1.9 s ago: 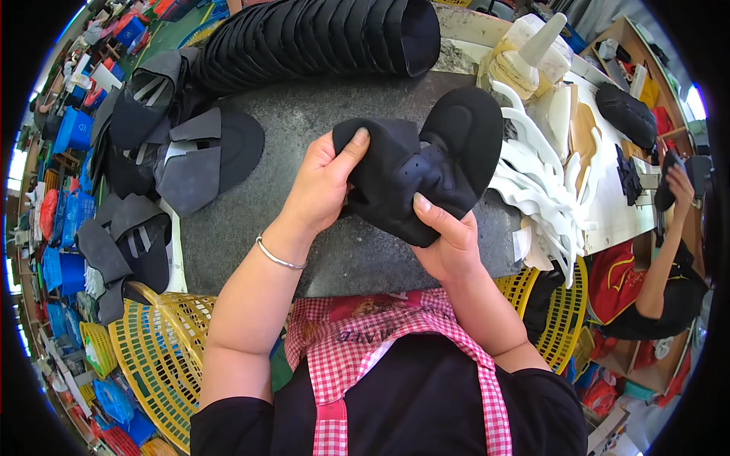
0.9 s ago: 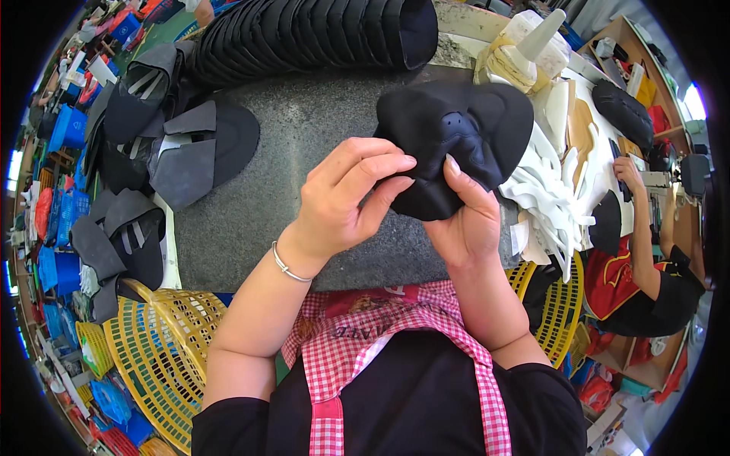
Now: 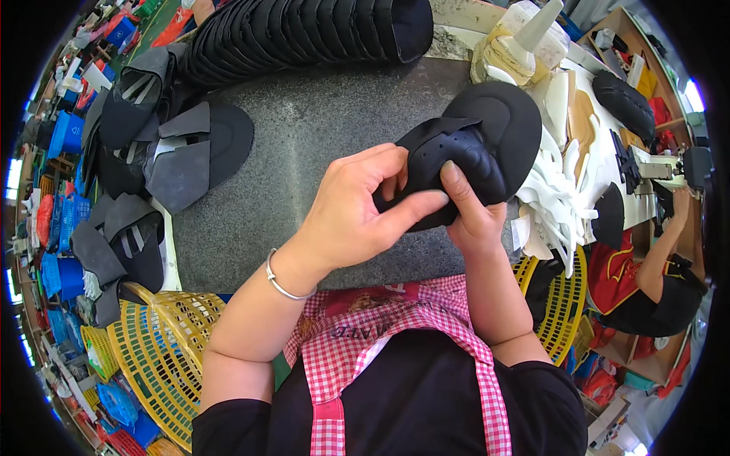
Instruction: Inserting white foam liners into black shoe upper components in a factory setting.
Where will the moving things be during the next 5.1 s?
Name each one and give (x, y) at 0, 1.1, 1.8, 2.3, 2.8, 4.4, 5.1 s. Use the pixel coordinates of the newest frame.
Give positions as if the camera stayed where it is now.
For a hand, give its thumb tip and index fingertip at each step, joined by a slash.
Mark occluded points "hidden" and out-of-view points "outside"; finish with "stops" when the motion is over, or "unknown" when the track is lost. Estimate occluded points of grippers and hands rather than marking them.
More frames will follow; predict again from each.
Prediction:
black shoe upper: (462, 154) (456, 152) (440, 155) (444, 158) (467, 144) (367, 56) (378, 107)
left hand: (425, 195)/(402, 195) (411, 132)/(421, 136) (391, 135)/(380, 130) (390, 126)/(400, 104) (424, 189)/(417, 152) (351, 145)/(357, 132) (372, 180)/(364, 167)
right hand: (446, 174)/(438, 152) (409, 194)/(414, 164) (414, 215)/(408, 174) (427, 206)/(422, 157) (451, 200)/(447, 160) (386, 159)/(369, 136) (385, 167)/(369, 148)

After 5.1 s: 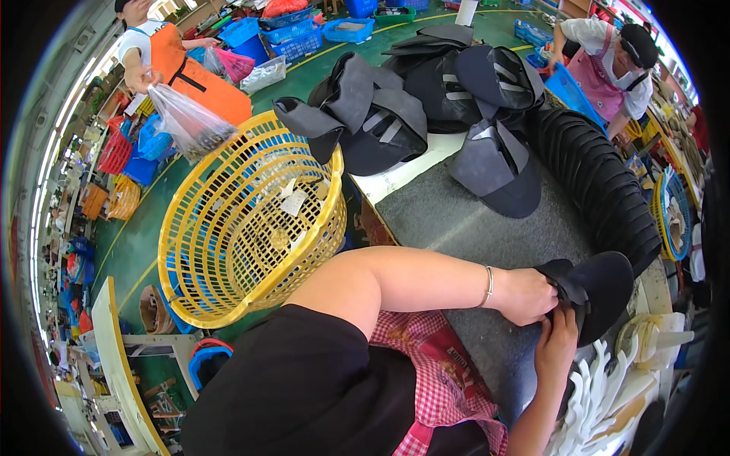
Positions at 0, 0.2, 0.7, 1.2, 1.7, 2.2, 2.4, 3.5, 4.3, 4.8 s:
black shoe upper: (591, 294) (589, 306) (581, 309) (596, 327) stops
knotted plastic bag of small dark items: (192, 123) (192, 123) (223, 138) (395, 131) (592, 375) (589, 410) (596, 424) (597, 420) outside outside
left hand: (537, 318)/(542, 306) (524, 324)/(541, 309) (235, 120)/(208, 121) (357, 58)/(347, 75) (644, 327)/(629, 335) (640, 377)/(623, 383) (624, 411)/(606, 409) (601, 422)/(601, 425) (457, 445)/(476, 455) (504, 381)/(510, 372)
right hand: (550, 321)/(556, 302) (542, 321)/(549, 302) (545, 329)/(554, 305) (497, 332)/(517, 301) (581, 387)/(581, 354) (583, 416)/(587, 384) (558, 423)/(576, 434) outside/(593, 444) outside/(463, 452) outside

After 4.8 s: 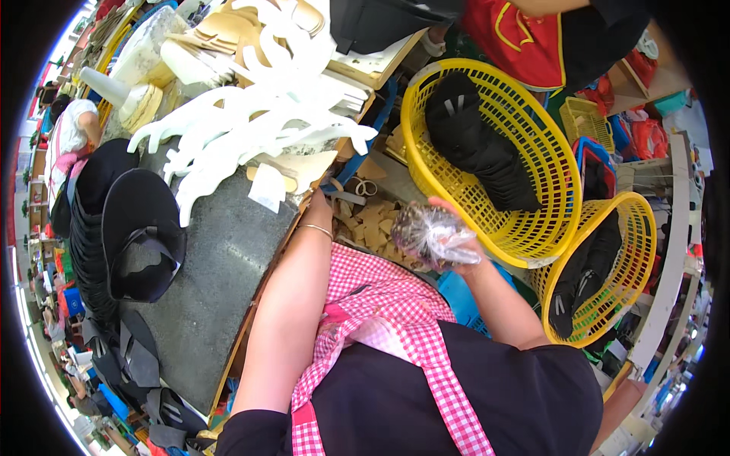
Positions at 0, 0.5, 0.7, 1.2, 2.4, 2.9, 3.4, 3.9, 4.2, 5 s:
black shoe upper: (143, 236) (143, 236) (143, 236) (143, 236) (143, 236) (143, 236) (151, 229) (159, 286) (167, 284) (166, 284)
knotted plastic bag of small dark items: (433, 237) (391, 214) (417, 207) (419, 228) (381, 159) hidden hidden hidden hidden hidden
empty clear plastic bag: hidden (356, 167) (359, 183) (397, 214) (378, 159) hidden hidden hidden hidden hidden
left hand: (328, 180)/(320, 173) (356, 205)/(357, 194) (370, 208)/(367, 195) (366, 206)/(373, 198) (399, 242)/(378, 198) (217, 316)/(203, 303) (186, 281)/(170, 260) (194, 323)/(171, 301) (187, 318)/(174, 300) (199, 319)/(183, 288)
right hand: (438, 242)/(427, 199) (401, 191)/(387, 181) (435, 186)/(404, 187) (454, 196)/(404, 192) (354, 202)/(350, 152) (351, 193)/(330, 171) (266, 294)/(247, 292) (191, 293)/(171, 288) (197, 272)/(174, 280) (193, 280)/(174, 283)

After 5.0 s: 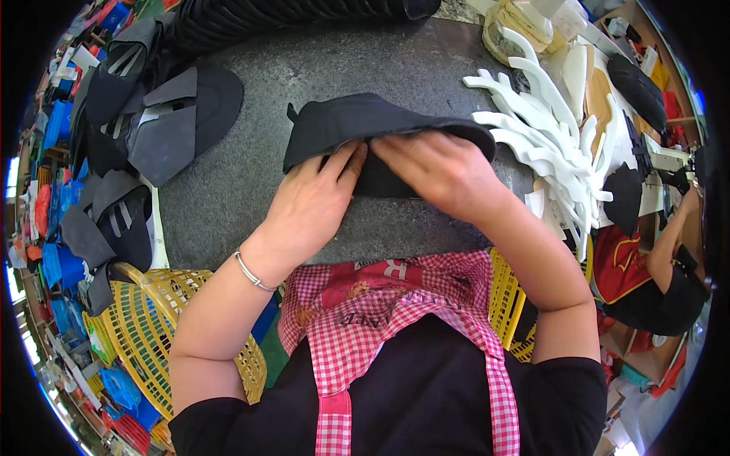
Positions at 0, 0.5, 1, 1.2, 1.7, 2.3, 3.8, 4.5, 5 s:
black shoe upper: (382, 137) (387, 143) (366, 134) (290, 120) (295, 154) (298, 146) (276, 148) (316, 77) (408, 24)
left hand: (333, 191)/(358, 149) (352, 190)/(376, 142) (393, 250)/(368, 187) (358, 259)/(366, 221) (287, 199)/(292, 159) (287, 169)/(321, 143) (309, 225)/(303, 161) (340, 142)/(300, 119) (346, 162)/(297, 104)
right hand: (412, 171)/(387, 146) (435, 165)/(408, 140) (282, 188)/(294, 168) (282, 163)/(281, 139) (376, 183)/(339, 152) (375, 162)/(353, 133) (353, 192)/(324, 170) (382, 69)/(356, 53) (404, 118)/(410, 62)

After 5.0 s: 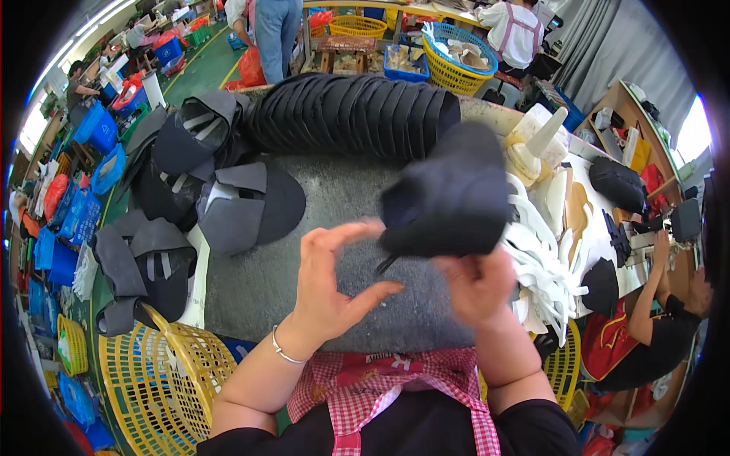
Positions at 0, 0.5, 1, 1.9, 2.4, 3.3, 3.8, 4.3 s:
black shoe upper: (447, 196) (435, 126) (450, 139) stops
grey and black shoe upper: (249, 205) (255, 213) (362, 290) (397, 293) (397, 293) (382, 323) (391, 286) (385, 320)
white foam liner: hidden hidden hidden (530, 196) (499, 208) (431, 230) (376, 214) (414, 220)
left hand: (394, 279)/(371, 237) (257, 209)/(239, 181) (353, 262)/(356, 263) (500, 305)/(515, 262) (527, 288)/(550, 250) (386, 303)/(374, 295) (352, 259)/(355, 253) (361, 289)/(372, 254)
right hand: (437, 256)/(445, 222) (427, 117)/(421, 107) (480, 236)/(486, 212) (546, 201)/(542, 198) (528, 214)/(526, 206) (442, 256)/(418, 258) (396, 231)/(375, 241) (423, 236)/(408, 216)

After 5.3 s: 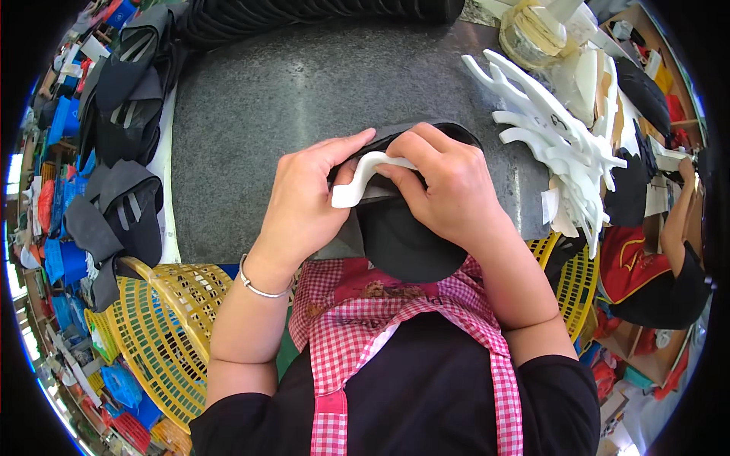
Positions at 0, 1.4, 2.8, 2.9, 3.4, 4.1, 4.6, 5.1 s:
grey and black shoe upper: (399, 211) (403, 214) (404, 215) (403, 219) (407, 218) (409, 177) (359, 204) (361, 208)
white foam liner: (371, 165) (393, 170) (399, 168) (407, 167) (419, 161) (421, 104) (370, 143) (363, 144)
left hand: (355, 166)/(372, 133) (365, 188)/(387, 149) (396, 179)/(405, 150) (400, 178)/(403, 156) (399, 169)/(417, 146) (416, 171)/(340, 77) (323, 162)/(356, 127) (336, 170)/(366, 139)
right hand: (390, 170)/(400, 158) (420, 161)/(427, 151) (422, 166)/(441, 163) (425, 169)/(446, 165) (443, 170)/(456, 168) (480, 138)/(483, 137) (392, 135)/(389, 124) (390, 134)/(391, 132)

